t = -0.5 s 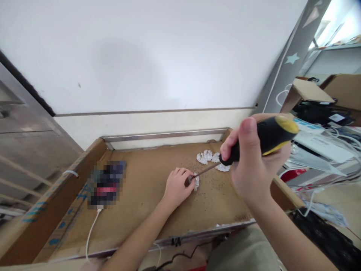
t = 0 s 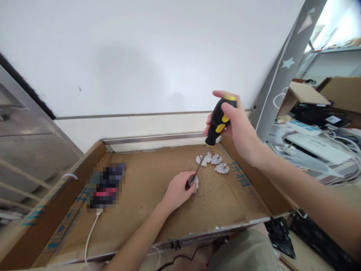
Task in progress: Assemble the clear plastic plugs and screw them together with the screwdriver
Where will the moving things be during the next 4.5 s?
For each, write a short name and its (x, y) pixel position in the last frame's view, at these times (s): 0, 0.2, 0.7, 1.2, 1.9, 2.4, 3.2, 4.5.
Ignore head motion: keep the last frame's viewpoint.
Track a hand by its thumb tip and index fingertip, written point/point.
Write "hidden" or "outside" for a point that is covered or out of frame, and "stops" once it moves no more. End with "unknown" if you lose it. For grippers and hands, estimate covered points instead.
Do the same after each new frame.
black and yellow screwdriver: (212, 139) (212, 140) (212, 140) (202, 141) (203, 141) (205, 141) stops
right hand: (225, 104)/(214, 97) (208, 116)/(207, 104) (219, 135)/(208, 119) (201, 131)/(199, 118) (206, 131)/(200, 115) (201, 128)/(214, 112) (206, 132)/(199, 114) (202, 131)/(206, 113)

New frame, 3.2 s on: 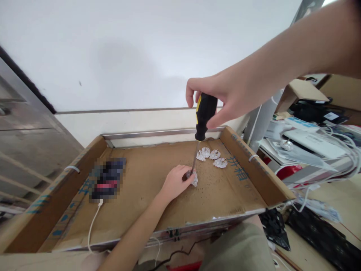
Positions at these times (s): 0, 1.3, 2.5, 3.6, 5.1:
right hand: (203, 123)/(197, 107) (199, 122)/(204, 106) (206, 122)/(203, 102) (202, 126)/(203, 105) (189, 106)/(202, 101)

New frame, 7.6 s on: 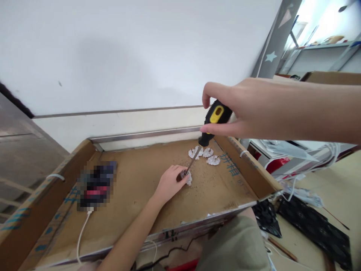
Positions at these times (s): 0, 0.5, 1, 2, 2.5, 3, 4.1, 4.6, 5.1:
black and yellow screwdriver: (205, 139) (211, 141) (216, 142) (202, 135) (204, 137) (202, 138) (224, 150) (230, 158) (239, 171)
clear plastic plug: (186, 177) (186, 177) (186, 177) (186, 176) (185, 177) (185, 175) (185, 175) (182, 173) (176, 169)
left hand: (188, 176)/(188, 171) (188, 176)/(189, 171) (188, 177)/(189, 171) (188, 177)/(189, 172) (187, 176)/(188, 169) (187, 178)/(187, 167) (189, 179)/(188, 170) (184, 173)/(184, 166) (177, 169)/(177, 161)
right hand: (209, 131)/(210, 111) (220, 140)/(214, 117) (230, 138)/(217, 110) (204, 131)/(209, 108) (209, 130)/(206, 110) (208, 132)/(206, 113) (270, 125)/(259, 116) unknown

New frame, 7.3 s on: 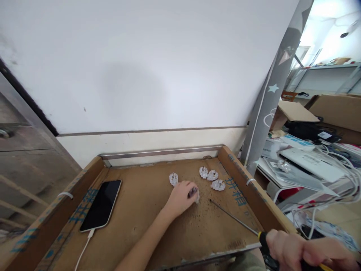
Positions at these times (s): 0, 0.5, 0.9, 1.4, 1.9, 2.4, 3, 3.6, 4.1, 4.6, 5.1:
black and yellow screwdriver: hidden hidden hidden (203, 202) (189, 185) (183, 184) (182, 200) (191, 189) (210, 202) (195, 191) (199, 180)
clear plastic plug: (194, 194) (184, 221) stops
left hand: (197, 193)/(199, 192) (187, 226)/(187, 209) (188, 230)/(190, 213) (189, 228)/(190, 211) (189, 227)/(191, 211) (189, 227)/(193, 212) (189, 226)/(194, 213) (189, 226)/(193, 212) (189, 225)/(194, 214) (189, 226)/(193, 212) (189, 225)/(193, 211)

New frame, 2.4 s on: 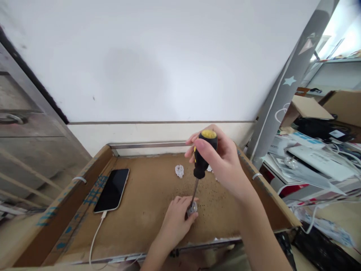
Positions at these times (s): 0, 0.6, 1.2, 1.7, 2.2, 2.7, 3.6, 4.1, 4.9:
black and yellow screwdriver: (199, 171) (202, 184) (209, 175) (230, 188) (214, 177) (214, 168) (228, 193) (209, 181) (227, 197)
right hand: (197, 143)/(198, 147) (208, 148)/(197, 160) (208, 144)/(211, 153) (312, 197)/(267, 176) (213, 142)/(211, 142) (213, 130)/(211, 134) (245, 185)/(242, 173) (201, 159)/(195, 151) (308, 199)/(261, 180)

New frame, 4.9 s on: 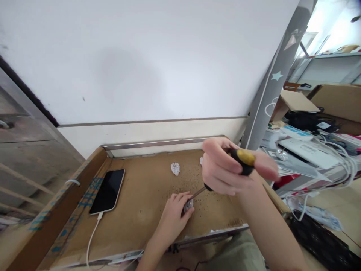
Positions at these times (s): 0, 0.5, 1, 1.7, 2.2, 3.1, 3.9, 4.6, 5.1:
black and yellow screwdriver: (209, 184) (207, 184) (194, 167) (189, 170) (194, 171) (199, 174) (201, 177) (205, 173) hidden
clear plastic plug: (188, 204) (188, 205) (187, 203) (187, 204) (187, 204) (187, 204) (188, 203) (189, 199) (189, 193)
right hand: (275, 178)/(240, 167) (225, 171)/(225, 169) (179, 134)/(193, 147) (170, 152)/(178, 148) (200, 166)/(181, 157) (210, 171)/(187, 164) (224, 175)/(201, 174) (226, 175)/(205, 168) unknown

